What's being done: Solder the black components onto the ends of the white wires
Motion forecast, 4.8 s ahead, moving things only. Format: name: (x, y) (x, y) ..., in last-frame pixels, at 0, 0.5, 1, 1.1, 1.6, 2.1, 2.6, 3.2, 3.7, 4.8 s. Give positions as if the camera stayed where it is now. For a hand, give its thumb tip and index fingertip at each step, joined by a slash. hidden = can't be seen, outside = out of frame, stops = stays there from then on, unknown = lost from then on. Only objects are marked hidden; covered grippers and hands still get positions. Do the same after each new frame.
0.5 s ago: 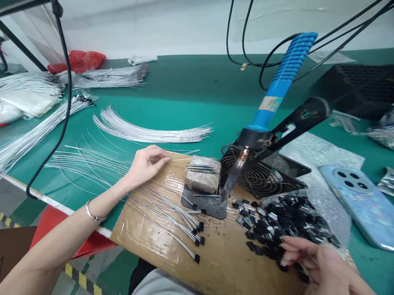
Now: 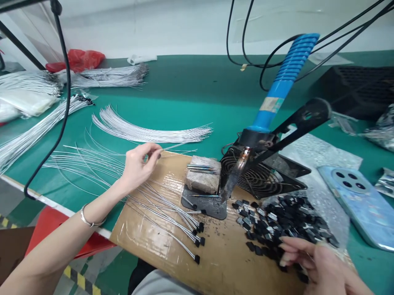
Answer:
thin solder wire: hidden hidden (249, 267) (249, 267) (248, 268) (255, 269) (266, 249) (254, 251) (254, 249) (254, 246)
pair of white wires: (140, 153) (140, 182) (138, 184) (138, 185) (138, 184) (140, 182) (141, 184) stops
left hand: (161, 151)/(163, 155) (169, 205)/(160, 206) (174, 212)/(165, 215) (173, 212)/(164, 216) (204, 226)/(202, 236) (214, 232)/(208, 237) (214, 224)/(208, 229) (217, 224)/(209, 229) (216, 229)/(208, 234) (214, 231)/(206, 237)

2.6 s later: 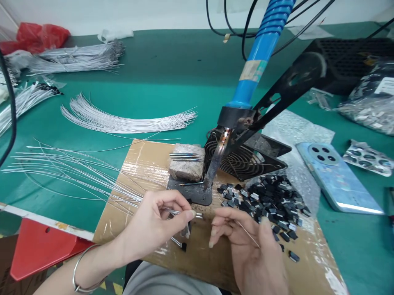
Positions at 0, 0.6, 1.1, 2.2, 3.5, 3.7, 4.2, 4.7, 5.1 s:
thin solder wire: (246, 232) (235, 236) (235, 234) (235, 232) (236, 237) (236, 236) (236, 236) (237, 236) (237, 233)
left hand: (197, 214)/(192, 220) (199, 214)/(192, 220) (199, 219)/(192, 224) (197, 221)/(189, 228) (195, 207)/(192, 217) (196, 208)/(192, 216) (196, 210)/(190, 221) (195, 212)/(190, 223) (195, 213)/(190, 225)
right hand: (261, 217)/(218, 214) (205, 220)/(199, 219) (206, 218)/(201, 224) (204, 219)/(202, 230) (212, 217)/(202, 210) (205, 218)/(201, 214) (205, 218)/(199, 219) (207, 217)/(201, 221) (207, 219)/(203, 229)

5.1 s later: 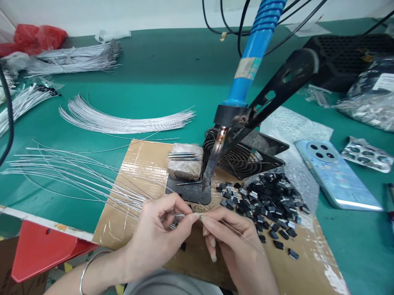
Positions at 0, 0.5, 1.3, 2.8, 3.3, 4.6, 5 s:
thin solder wire: (235, 232) (235, 234) (270, 246) (249, 246) (250, 255) (238, 242) (246, 237)
pair of white wires: (114, 185) (115, 185) (112, 184) (115, 182) (117, 181) (117, 173) (118, 170)
small black component: hidden hidden (229, 203) (202, 213) (202, 214) (204, 199) (204, 191)
left hand: (193, 212)/(188, 224) (192, 212)/(189, 223) (191, 208)/(192, 212) (196, 212)/(196, 219) (198, 212)/(197, 220) (197, 197)/(195, 202) (199, 191)/(198, 194)
right hand: (205, 218)/(202, 228) (204, 216)/(199, 220) (236, 209)/(234, 205) (211, 215)/(203, 203) (211, 216)/(200, 203) (218, 214)/(222, 232) (220, 206)/(226, 225)

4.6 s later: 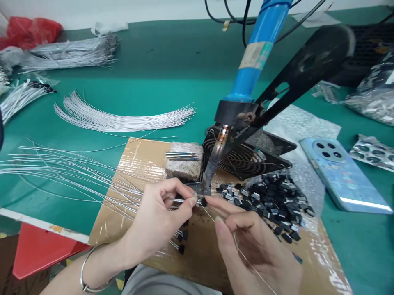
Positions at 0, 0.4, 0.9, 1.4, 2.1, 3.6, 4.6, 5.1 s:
thin solder wire: (239, 250) (247, 245) (248, 245) (248, 244) (247, 244) (242, 244) stops
small black component: (203, 202) (203, 194) stops
left hand: (196, 200)/(194, 205) (198, 193)/(196, 197) (198, 192)/(196, 196) (196, 190)/(196, 196) (196, 191)/(195, 196) (196, 192)/(197, 198) stops
right hand: (218, 218)/(221, 238) (219, 210)/(226, 231) (222, 206)/(227, 227) (222, 205)/(227, 228) (222, 206)/(225, 226) (219, 208)/(221, 225) (214, 211)/(217, 223) (212, 209)/(217, 222)

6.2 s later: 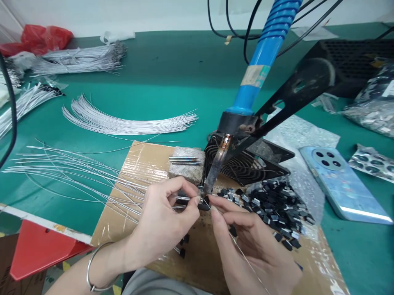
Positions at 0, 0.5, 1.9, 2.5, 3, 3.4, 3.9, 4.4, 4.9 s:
thin solder wire: (237, 247) (237, 247) (302, 240) hidden hidden hidden (234, 264) (234, 263) (233, 259)
small black component: (206, 199) (206, 200) (189, 205) stops
pair of white wires: hidden hidden hidden (123, 145) (115, 157) (116, 177) (120, 188) (117, 190) (116, 192)
left hand: (196, 199)/(199, 205) (196, 200)/(198, 206) (147, 147)/(149, 144) (157, 136)/(161, 140) (156, 151)/(159, 156) (165, 215)/(152, 227) (173, 231)/(163, 241) (189, 236)/(186, 241) (197, 253)/(185, 250)
right hand: (215, 218)/(216, 226) (219, 218)/(215, 223) (327, 235)/(283, 222) unknown

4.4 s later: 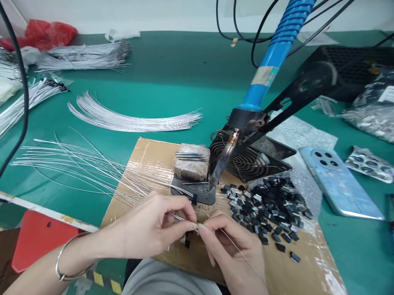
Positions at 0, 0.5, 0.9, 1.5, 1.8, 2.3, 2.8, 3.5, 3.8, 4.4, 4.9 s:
thin solder wire: (239, 250) (237, 247) (262, 241) (245, 243) (245, 246) (244, 246) (247, 246) (245, 243) (246, 248) (268, 249) (245, 246)
pair of white wires: (126, 182) (126, 184) (122, 183) (122, 185) (122, 185) (122, 186) (121, 186) (120, 189) stops
left hand: (196, 225)/(192, 231) (204, 240)/(192, 238) (198, 215)/(186, 219) (197, 219)/(191, 223) (201, 219)/(189, 224) (200, 222)/(190, 225) (194, 219)/(191, 227) (195, 217)/(189, 222) (193, 212)/(183, 221) (191, 218)/(182, 224) (192, 219)/(187, 227)
right hand: (201, 223)/(204, 244) (203, 228)/(208, 249) (239, 213)/(231, 222) (207, 221)/(198, 217) (206, 221)/(202, 219) (207, 224)/(201, 217) (207, 224)/(200, 219) (219, 220)/(213, 228) (209, 216)/(204, 209) (227, 217)/(218, 212) (203, 224)/(196, 222)

